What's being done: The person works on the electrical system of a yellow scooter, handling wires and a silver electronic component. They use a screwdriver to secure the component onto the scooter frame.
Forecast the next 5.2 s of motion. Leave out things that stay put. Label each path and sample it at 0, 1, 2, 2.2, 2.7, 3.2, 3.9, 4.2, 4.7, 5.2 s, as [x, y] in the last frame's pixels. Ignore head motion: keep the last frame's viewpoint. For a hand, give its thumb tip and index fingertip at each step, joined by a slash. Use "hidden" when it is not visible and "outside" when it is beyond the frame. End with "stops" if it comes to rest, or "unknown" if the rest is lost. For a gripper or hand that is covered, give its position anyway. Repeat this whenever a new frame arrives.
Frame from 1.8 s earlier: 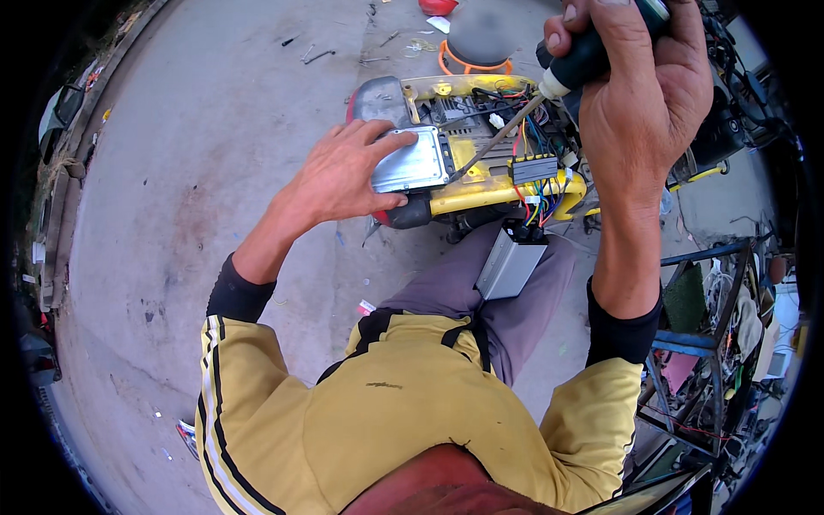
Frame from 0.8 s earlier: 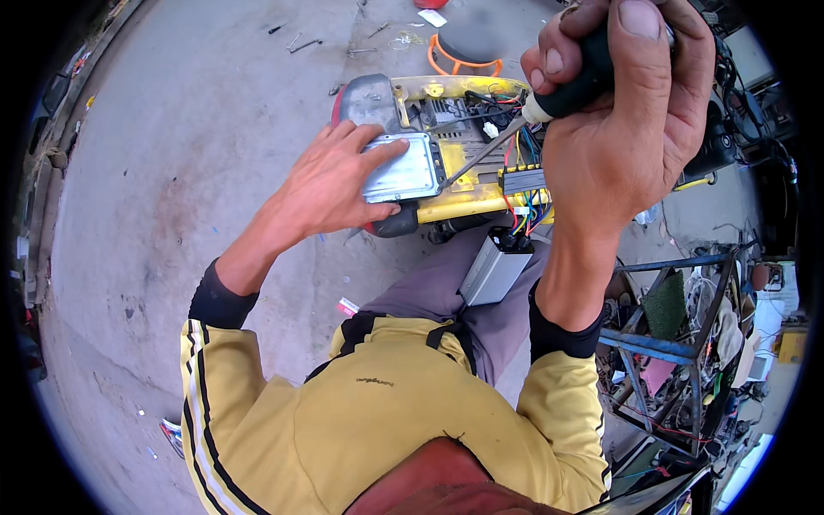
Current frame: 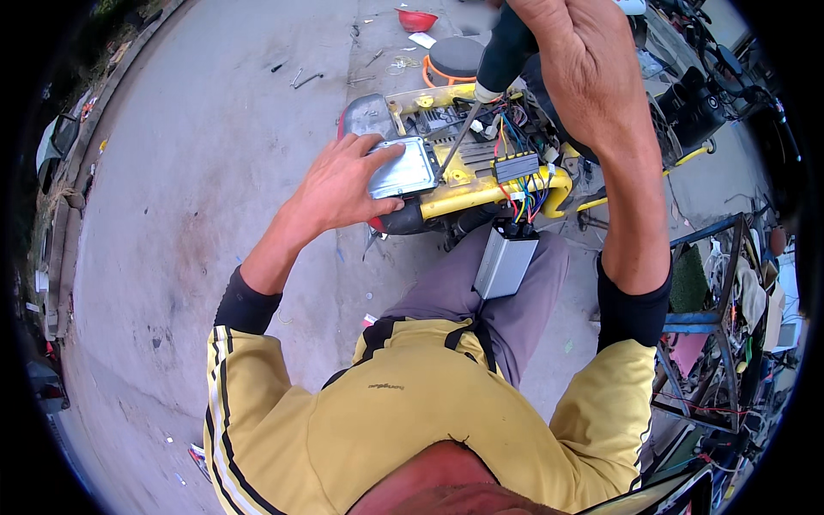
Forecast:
dark green-handled screwdriver: [491, 88] [514, 107] [497, 74] [507, 86] [500, 77] [506, 80] [485, 71] [490, 66] [474, 72] [483, 80]
flat silver controller box with black ends: [393, 170] [379, 174] stops
left hand: [388, 200]/[397, 144] [427, 179]/[449, 155] [448, 171]/[439, 163] [448, 174]/[447, 166] [442, 170]/[446, 164] [447, 172]/[437, 166] [441, 171]/[432, 162] [440, 164]/[440, 156] [436, 169]/[440, 159] [442, 173]/[442, 158]
right hand: outside [488, 50]/[519, 33] [504, 22]/[526, 7] [505, 57]/[514, 12] [530, 37]/outside [535, 21]/outside [479, 19]/outside [526, 21]/outside [450, 11]/outside [499, 26]/outside

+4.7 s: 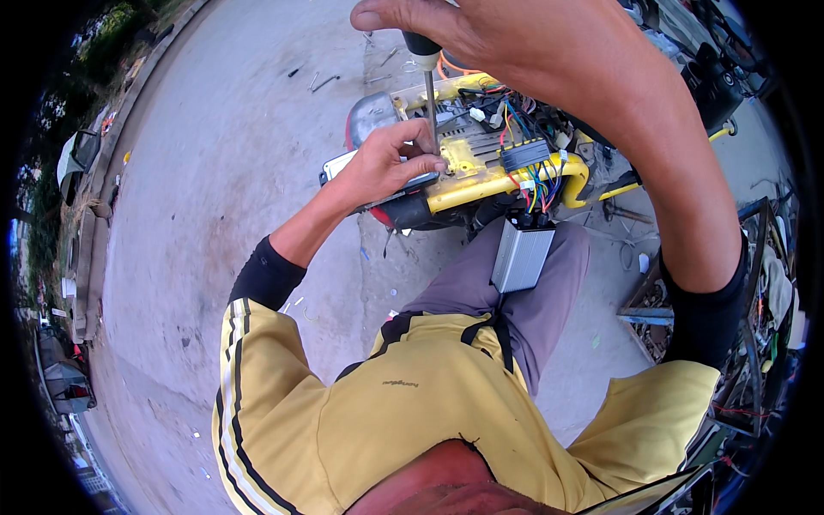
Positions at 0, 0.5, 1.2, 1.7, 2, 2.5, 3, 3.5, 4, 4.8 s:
dark green-handled screwdriver: [425, 57] [430, 62] [515, 22] [555, 55] [549, 55] [475, 52] [426, 65] [347, 108] [332, 103] [351, 102]
flat silver controller box with black ends: [381, 173] [381, 174] [383, 174] [383, 171] [383, 171] [390, 171] [398, 168] [399, 168] [404, 172] [389, 182]
left hand: [437, 162]/[441, 152] [444, 165]/[443, 151] [435, 175]/[425, 160] [356, 100]/[360, 99] [364, 107]/[368, 103] [390, 212]/[380, 145] [387, 204]/[387, 146] [390, 204]/[384, 146] [391, 210]/[388, 154] [393, 172]/[415, 153]
right hand: [381, 3]/outside [431, 5]/outside outside outside outside outside outside [288, 41]/[296, 16] outside/[318, 5] [311, 32]/[405, 17]

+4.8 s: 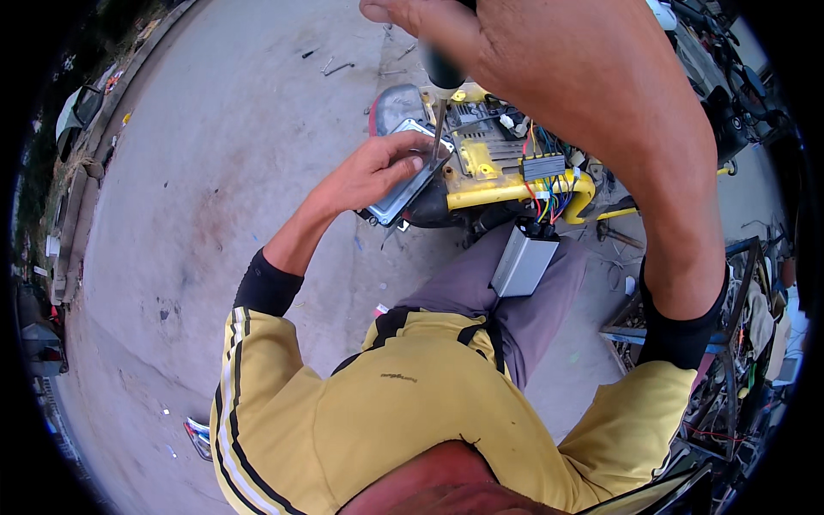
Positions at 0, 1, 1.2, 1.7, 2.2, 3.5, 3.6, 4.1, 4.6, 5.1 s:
dark green-handled screwdriver: [444, 85] [496, 74] [467, 77] [501, 76] [485, 72] [445, 75] [460, 66] [458, 58] [461, 61] [452, 63]
left hand: [419, 164]/[442, 149] [403, 193]/[431, 139] [407, 185]/[431, 137] [418, 162]/[438, 146] [428, 162]/[447, 146] [436, 165]/[438, 154] [447, 168]/[454, 157] [442, 169]/[427, 157] [433, 165]/[438, 158] [435, 168]/[440, 163]
right hand: [431, 7]/[508, 22] [493, 5]/[591, 59] outside/[516, 25] outside/[559, 37] [529, 22]/[578, 50] [459, 5]/[474, 3] outside outside [477, 11]/[529, 29] [501, 4]/outside

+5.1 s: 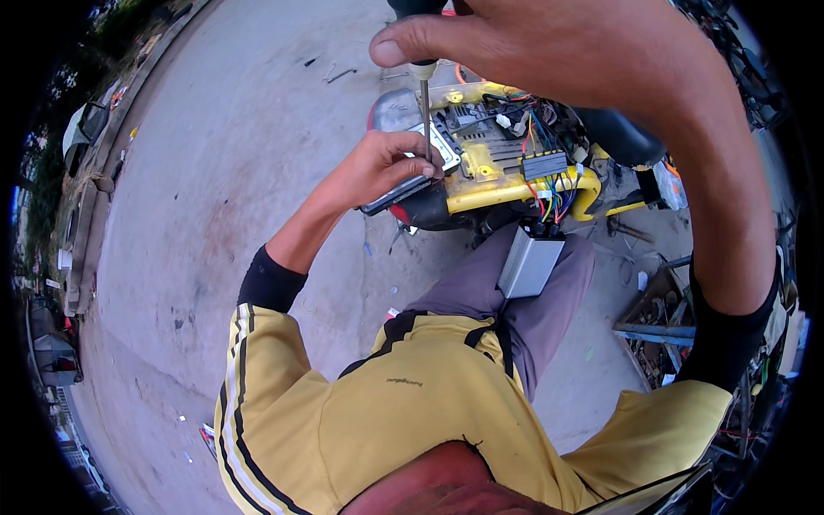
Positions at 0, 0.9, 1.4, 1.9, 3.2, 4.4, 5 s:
dark green-handled screwdriver: [422, 70] [451, 62] [486, 55] [551, 47] [386, 81] [274, 143] [287, 122]
flat silver controller box with black ends: [406, 167] [408, 165] [403, 166] [401, 168] [423, 155] [429, 155] [421, 154]
left hand: [432, 172]/[438, 167] [423, 182]/[424, 167] [436, 184]/[424, 165] [375, 105]/[380, 99] [407, 204]/[393, 144] stops
right hand: [462, 2]/outside [473, 39]/outside [523, 24]/outside [585, 16]/outside [357, 8]/outside outside/[238, 50] [243, 87]/[307, 40]

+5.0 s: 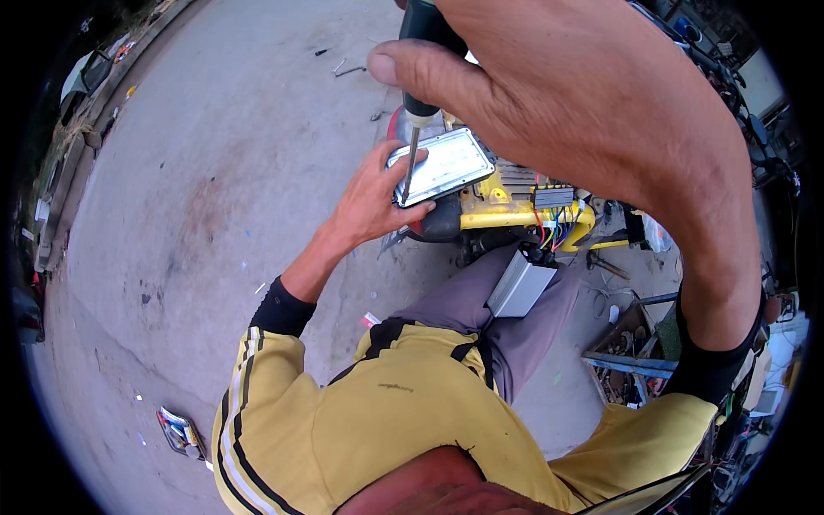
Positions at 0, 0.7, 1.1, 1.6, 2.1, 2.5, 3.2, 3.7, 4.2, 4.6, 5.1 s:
dark green-handled screwdriver: [418, 113] [408, 119] [405, 107] [425, 102] [405, 95] [413, 115] [437, 101] [428, 96] [468, 86] [587, 86] [683, 334]
left hand: [424, 208]/[423, 152] [409, 207]/[420, 156] [412, 181]/[413, 176] [410, 179]/[410, 178] [416, 177]/[415, 169] [412, 182]/[412, 172] [421, 180]/[420, 170] [418, 180]/[413, 168] [401, 200]/[397, 184] [401, 194]/[401, 188] [401, 110]/[402, 106]
right hand: [400, 59]/[451, 37] [399, 44]/[425, 30] [403, 24]/[412, 15] [452, 17]/outside [409, 16]/outside [402, 51]/outside [427, 63]/[424, 6] [461, 34]/[435, 0] [498, 20]/outside [651, 58]/[649, 35] [707, 363]/[709, 345]

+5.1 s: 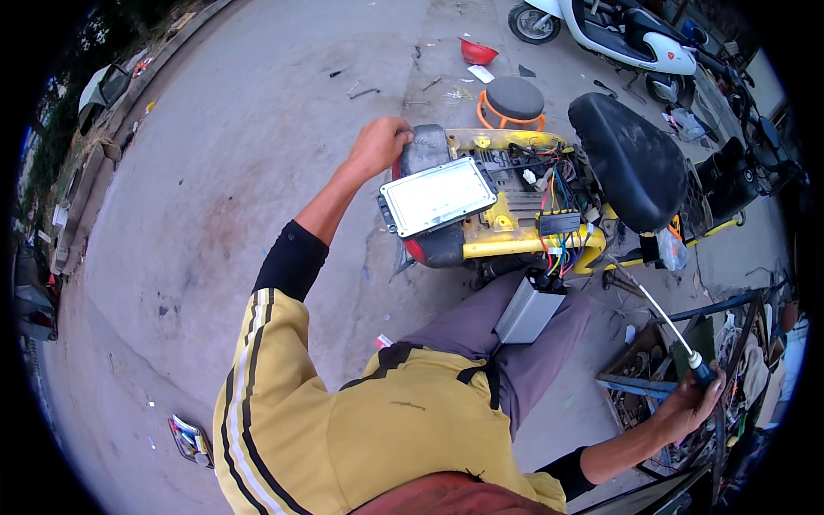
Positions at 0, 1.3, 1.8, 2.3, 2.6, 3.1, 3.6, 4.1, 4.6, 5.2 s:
left hand: [405, 135]/[407, 131] [438, 225]/[424, 164] [342, 205]/[343, 201] [365, 283]/[366, 281] [369, 281]/[367, 280] [373, 280]/[367, 277] [388, 152]/[392, 146] [424, 141]/[426, 134] [432, 217]/[428, 157] [429, 228]/[437, 171]
right hand: [716, 386]/[720, 367] [520, 407]/[522, 405] [558, 388]/[561, 381] [567, 405]/[569, 401] [573, 395]/[575, 391] [550, 410]/[552, 408] [527, 408]/[527, 406] [522, 408]/[521, 406] [599, 372]/[608, 367] [481, 235]/[518, 199]

